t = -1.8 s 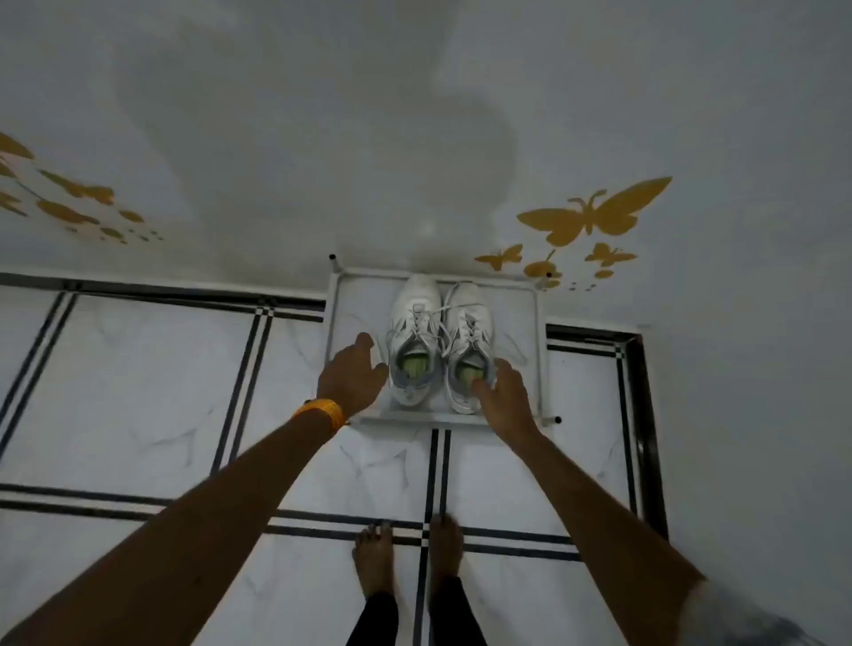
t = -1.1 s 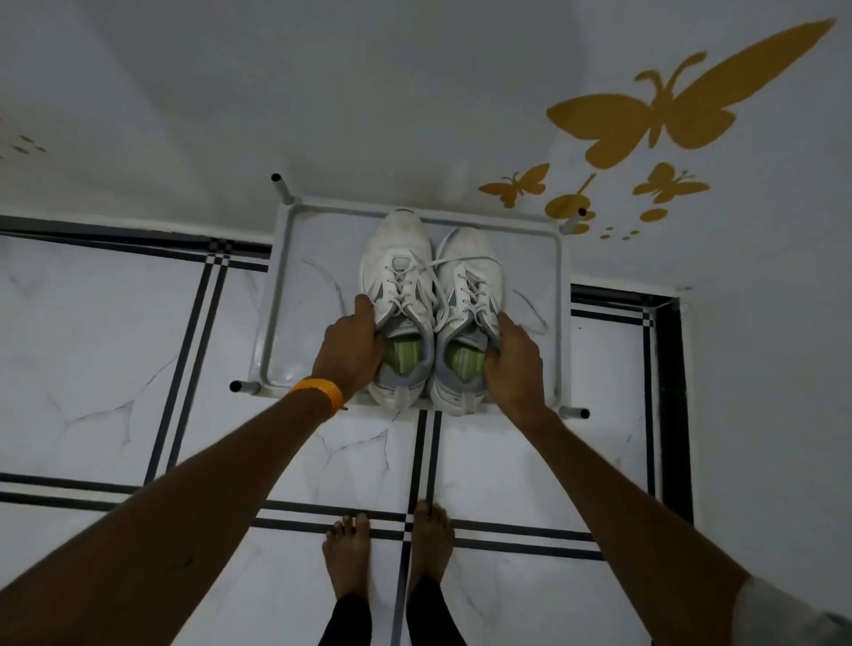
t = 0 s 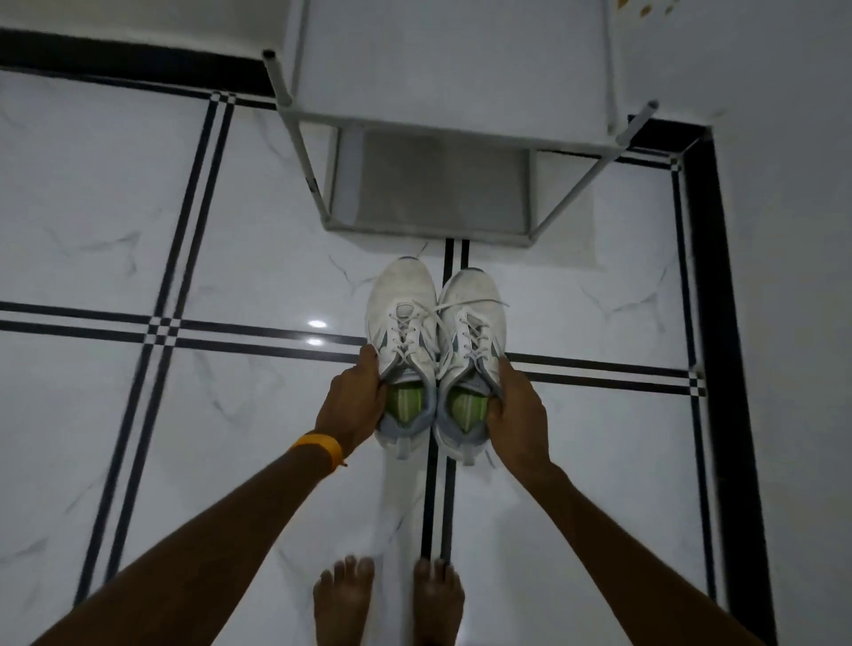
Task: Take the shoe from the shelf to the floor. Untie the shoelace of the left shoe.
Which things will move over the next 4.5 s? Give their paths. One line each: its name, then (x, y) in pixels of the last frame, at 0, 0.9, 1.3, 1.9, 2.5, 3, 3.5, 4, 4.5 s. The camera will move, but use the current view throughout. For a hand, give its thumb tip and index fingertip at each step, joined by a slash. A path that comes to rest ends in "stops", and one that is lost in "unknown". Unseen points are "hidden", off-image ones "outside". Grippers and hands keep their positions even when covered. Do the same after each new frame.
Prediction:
white and grey sneaker: (403, 356) (405, 378) (406, 375) (405, 377) (405, 377) (402, 402) (401, 415) stops
white and grey sneaker: (469, 364) (438, 438) stops
left hand: (393, 374)/(380, 356) (396, 369)/(400, 361) (393, 367)/(390, 369) (409, 375)/(393, 370) (397, 365)/(388, 375) (418, 375)/(398, 374) (444, 342)/(415, 355) (422, 323)/(427, 348) (415, 336)/(428, 333)
right hand: (496, 401)/(504, 358) (414, 371)/(412, 365) (421, 366)/(419, 366) (411, 369)/(431, 375) (416, 370)/(434, 377) (433, 354)/(455, 360) (467, 304)/(457, 291) (443, 347)/(442, 358) (443, 300)/(438, 295)

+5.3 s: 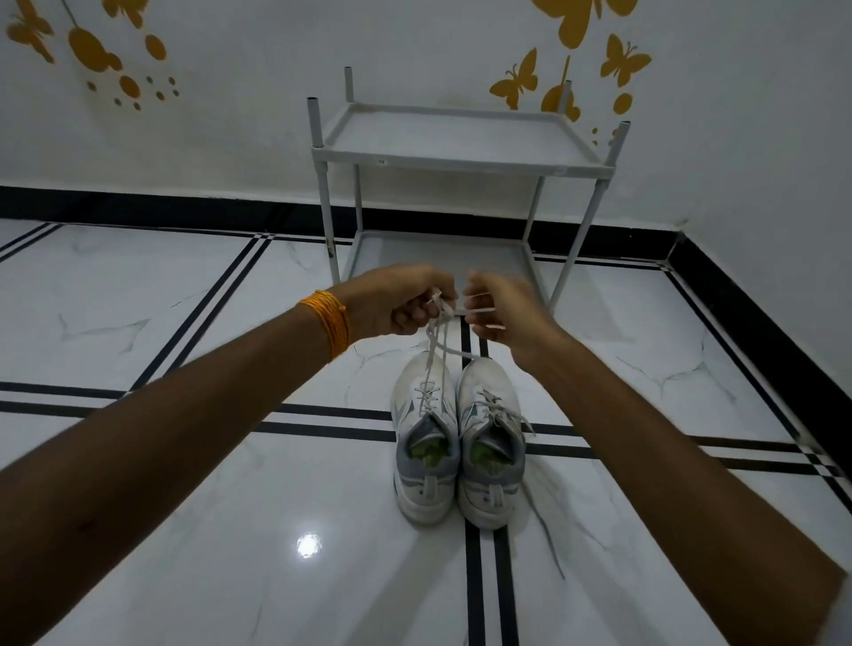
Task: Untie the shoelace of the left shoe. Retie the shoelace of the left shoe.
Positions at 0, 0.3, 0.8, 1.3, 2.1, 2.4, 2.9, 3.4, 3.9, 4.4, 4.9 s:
left hand: (452, 297)/(448, 305) (445, 288)/(443, 302) (310, 361)/(314, 352) (410, 411)/(412, 410) (421, 410)/(402, 425) (418, 408)/(405, 430) (421, 402)/(410, 431) (417, 406)/(409, 429) (410, 366)/(418, 389) (425, 395)/(431, 390) (426, 395)/(428, 392)
right hand: (469, 280)/(466, 294) (433, 302)/(447, 298) (565, 387)/(570, 381) (450, 419)/(453, 408) (465, 416)/(472, 431) (463, 414)/(472, 428) (421, 406)/(413, 404) (422, 388)/(428, 388) (423, 393)/(431, 388) (428, 404)/(431, 385) (430, 407)/(431, 387)

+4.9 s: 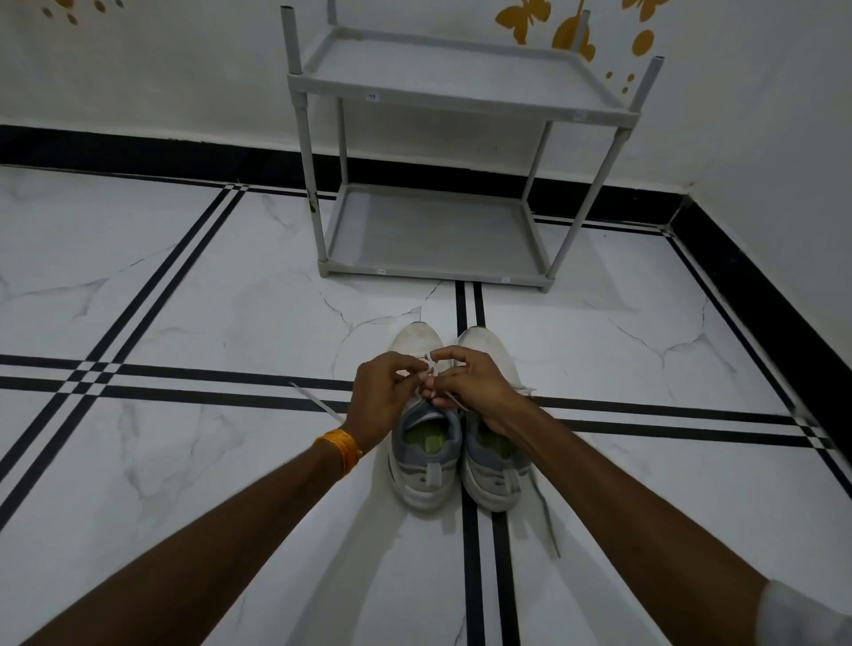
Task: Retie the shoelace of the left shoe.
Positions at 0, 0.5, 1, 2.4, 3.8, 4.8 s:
left hand: (423, 370)/(426, 365) (429, 370)/(431, 366) (435, 364)/(421, 355) (419, 373)/(423, 383) (380, 390)/(376, 385) (399, 381)/(403, 358)
right hand: (427, 383)/(428, 361) (428, 385)/(427, 360) (426, 390)/(417, 362) (436, 372)/(434, 378) (510, 471)/(499, 412) (434, 401)/(452, 357)

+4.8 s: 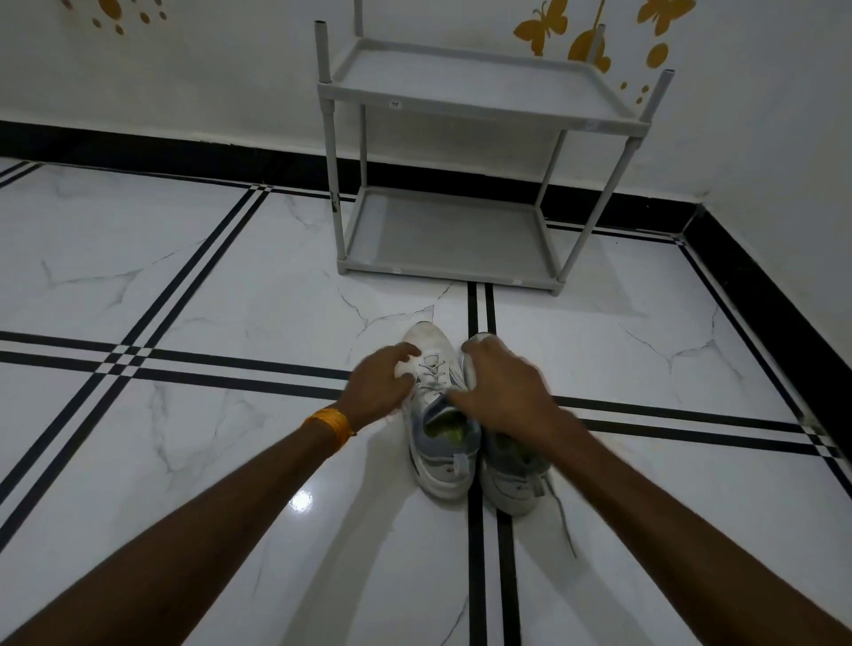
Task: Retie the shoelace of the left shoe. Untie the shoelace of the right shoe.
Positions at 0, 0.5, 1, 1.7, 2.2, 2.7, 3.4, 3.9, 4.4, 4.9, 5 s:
white and grey sneaker: (437, 408) (432, 413) (416, 414) (364, 412) (377, 422) stops
white and grey sneaker: (507, 442) (507, 442) (507, 442) (507, 442) (516, 424) (500, 427) (496, 440) (493, 446) (516, 467) (540, 469) (542, 469)
left hand: (412, 371)/(416, 350) (426, 380)/(418, 389) (402, 379)/(396, 401) (335, 371)/(319, 372) (493, 410)/(488, 411) (487, 403)/(479, 409) (480, 431)/(468, 422) (481, 433)/(464, 421) (509, 371)/(487, 361) (541, 319)/(516, 317) (549, 297)/(526, 315)
right hand: (445, 389)/(463, 349) (453, 398)/(459, 407) (448, 406)/(446, 421) (374, 413)/(377, 398) (525, 416)/(534, 417) (508, 417)/(517, 423) (486, 435)/(510, 435) (480, 435)/(505, 440) (518, 379)/(528, 373) (533, 262)/(521, 247) (555, 301)/(542, 270)

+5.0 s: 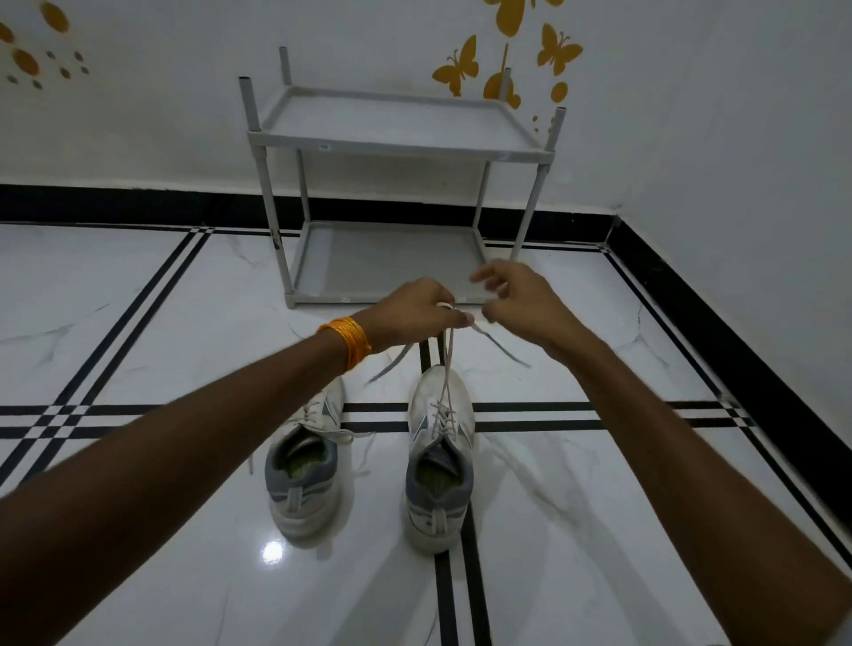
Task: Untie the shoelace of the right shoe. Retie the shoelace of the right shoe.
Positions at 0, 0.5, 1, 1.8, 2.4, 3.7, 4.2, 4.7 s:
left hand: (475, 311)/(457, 329) (463, 323)/(447, 320) (454, 324)/(443, 306) (441, 329)/(441, 338) (345, 428)/(340, 401) (418, 442)/(414, 434) (417, 395)/(427, 412) (442, 412)/(443, 405)
right hand: (483, 314)/(469, 288) (483, 296)/(475, 314) (482, 292)/(477, 290) (441, 343)/(448, 341) (543, 448)/(546, 457) (440, 404)/(429, 414) (432, 404)/(436, 399) (441, 425)/(434, 406)

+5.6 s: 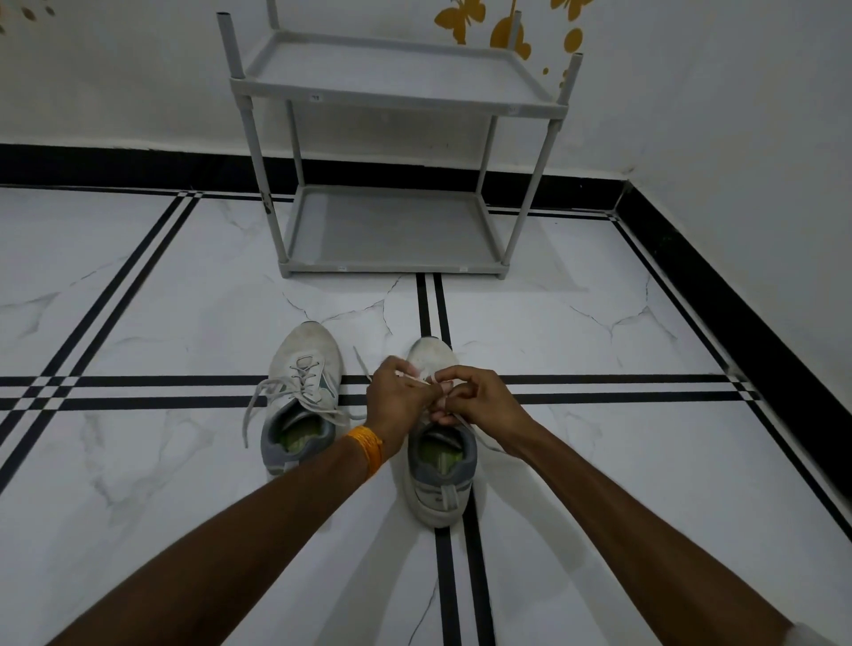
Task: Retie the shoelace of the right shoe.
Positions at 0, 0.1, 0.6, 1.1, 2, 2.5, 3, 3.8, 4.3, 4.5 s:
left hand: (448, 381)/(422, 373) (448, 384)/(421, 375) (445, 384)/(435, 387) (438, 389)/(438, 393) (414, 393)/(414, 404) (408, 410)/(411, 402) (409, 407)/(411, 397) (372, 416)/(376, 409) (423, 398)/(428, 357) (449, 416)/(452, 411)
right hand: (441, 404)/(432, 382) (440, 406)/(431, 386) (445, 404)/(441, 396) (447, 392)/(445, 398) (478, 417)/(493, 423) (492, 406)/(495, 412) (464, 419)/(478, 429) (500, 422)/(520, 435) (469, 418)/(485, 392) (460, 429)/(461, 408)

